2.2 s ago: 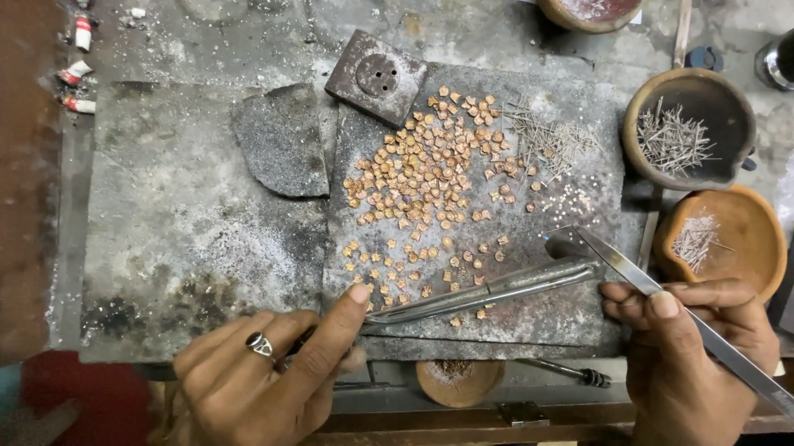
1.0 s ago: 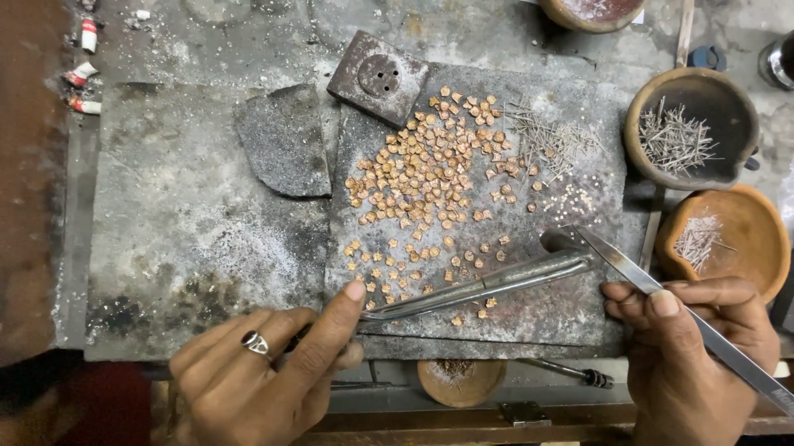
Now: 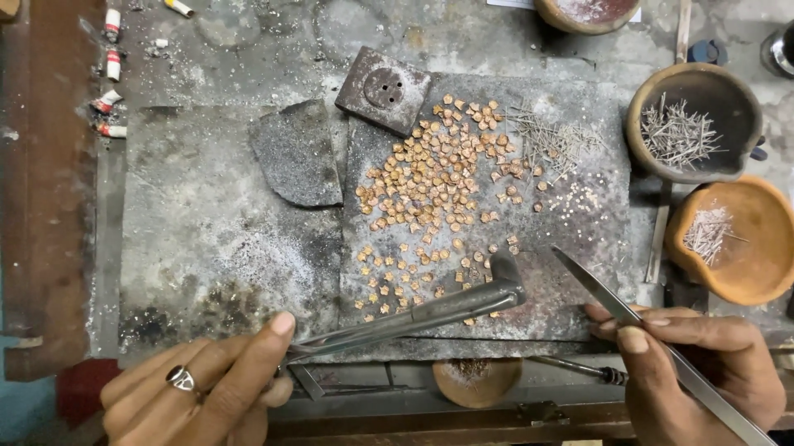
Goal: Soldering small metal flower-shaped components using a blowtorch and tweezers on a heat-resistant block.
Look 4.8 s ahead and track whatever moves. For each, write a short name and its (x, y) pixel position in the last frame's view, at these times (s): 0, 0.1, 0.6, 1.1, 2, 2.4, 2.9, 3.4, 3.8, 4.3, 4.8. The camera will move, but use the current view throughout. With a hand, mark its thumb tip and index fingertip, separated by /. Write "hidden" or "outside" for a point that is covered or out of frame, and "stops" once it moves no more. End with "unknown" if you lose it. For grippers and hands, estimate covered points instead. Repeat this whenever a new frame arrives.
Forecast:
metal blowtorch: (409, 322) (415, 322) (432, 324) (440, 318) (456, 310) (458, 308) (430, 305) (399, 291) (418, 292) (420, 304) (428, 305)
steel tweezers: (658, 347) (659, 348) (659, 348) (654, 345) (633, 336) (633, 336) (632, 335) (668, 379) (708, 288) (683, 208) (689, 226)
left hand: (277, 338)/(285, 318) (284, 341)/(289, 318) (305, 339)/(312, 322) (309, 338)/(319, 314) (342, 333)/(341, 310) (344, 330)/(342, 311) (291, 337)/(283, 311) (249, 342)/(247, 310) (270, 324)/(277, 305) (274, 338)/(272, 315) (288, 341)/(285, 315)
right hand: (633, 334)/(663, 338) (637, 331)/(660, 338) (636, 332)/(660, 336) (630, 332)/(656, 339) (627, 337)/(651, 338) (624, 331)/(650, 338) (621, 331)/(649, 338) (678, 410)/(697, 391) (695, 276)/(717, 270) (667, 202)/(681, 198) (696, 227)/(704, 221)

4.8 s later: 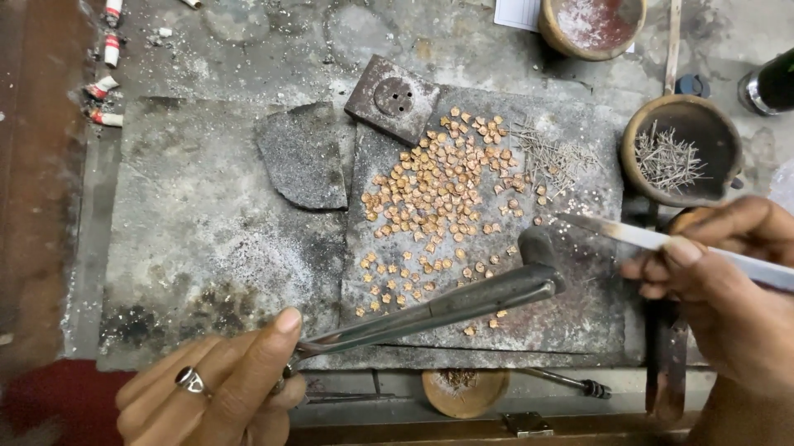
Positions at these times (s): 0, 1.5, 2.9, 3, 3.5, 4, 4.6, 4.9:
metal blowtorch: (432, 313) (495, 303) (451, 313) (453, 313) (456, 310) (458, 310) (426, 295) (385, 277)
steel tweezers: (676, 247) (666, 332) (630, 333) (629, 333) (629, 332) (627, 333) (633, 339) (654, 376)
left hand: (289, 347)/(289, 320) (383, 343)/(386, 301) (338, 332)/(331, 313) (341, 334)/(335, 312) (341, 334)/(339, 313) (344, 330)/(342, 310) (258, 342)/(288, 306) (213, 339)/(225, 299)
right hand: (683, 248)/(689, 242) (639, 309)/(656, 314) (614, 320)/(634, 324) (613, 322)/(633, 323) (609, 317)/(629, 323) (610, 321)/(625, 321) (607, 319)/(625, 323) (651, 395)/(668, 374)

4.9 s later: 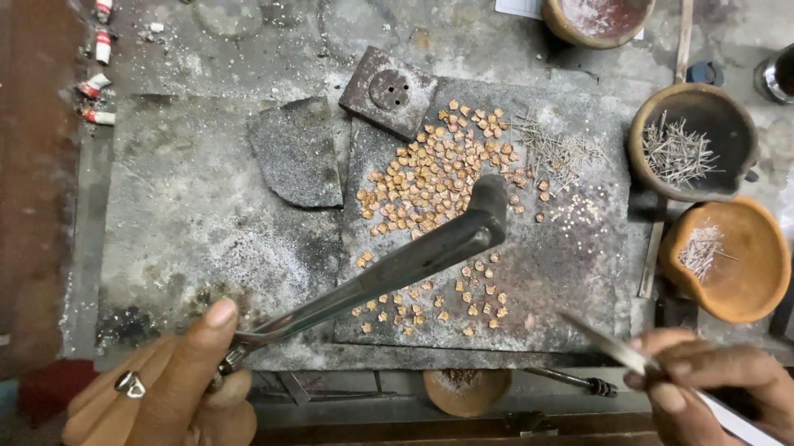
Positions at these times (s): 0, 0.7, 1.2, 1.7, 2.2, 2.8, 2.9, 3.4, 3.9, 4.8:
metal blowtorch: (385, 278) (417, 303) (471, 319) (518, 305) (520, 301) (522, 306) (521, 307) (524, 313) (411, 325) (407, 366)
steel tweezers: (664, 378) (681, 237) (682, 349) (698, 330) (697, 326) (696, 326) (696, 326) (696, 328) (630, 370) (614, 395)
left hand: (209, 342)/(220, 302) (272, 336)/(272, 320) (337, 350)/(334, 316) (397, 349)/(396, 303) (405, 336)/(404, 301) (401, 335)/(405, 309) (400, 337)/(403, 310) (404, 342)/(404, 315) (249, 367)/(250, 325) (248, 372)/(251, 355)
right hand: (661, 397)/(679, 376) (641, 216)/(661, 215) (657, 322)/(679, 333) (670, 308)/(691, 312) (672, 306)/(691, 310) (668, 304)/(692, 309) (671, 303)/(692, 307) (667, 302)/(691, 305) (630, 382)/(651, 379) (601, 397)/(616, 395)

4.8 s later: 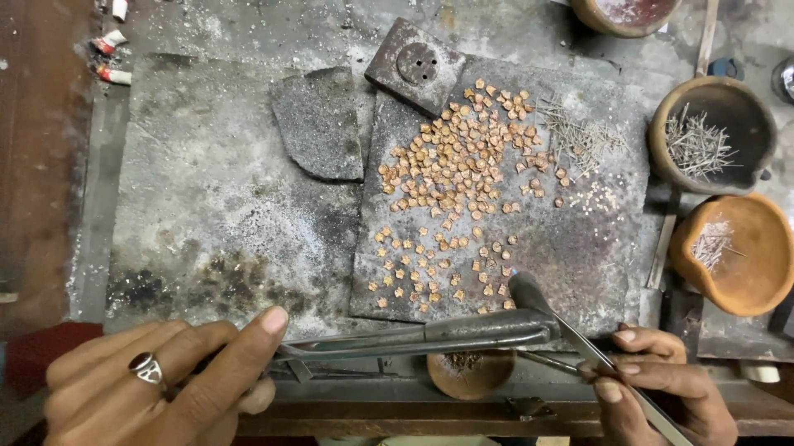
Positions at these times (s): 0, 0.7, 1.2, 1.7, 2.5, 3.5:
metal blowtorch: (428, 337) (455, 355) (460, 348) (457, 350) (465, 348) (465, 347)
steel tweezers: (620, 379) (620, 371) (635, 369) (650, 366) (627, 368) (625, 369)
left hand: (268, 336)/(276, 316) (318, 339)/(322, 325) (322, 338)/(327, 321) (326, 339)/(324, 324) (329, 343)/(338, 324) (334, 343)/(337, 325)
right hand: (607, 381)/(623, 380) (620, 382)/(638, 380) (635, 379)/(649, 376) (646, 362)/(660, 363) (625, 381)/(641, 374) (624, 377)/(637, 373)

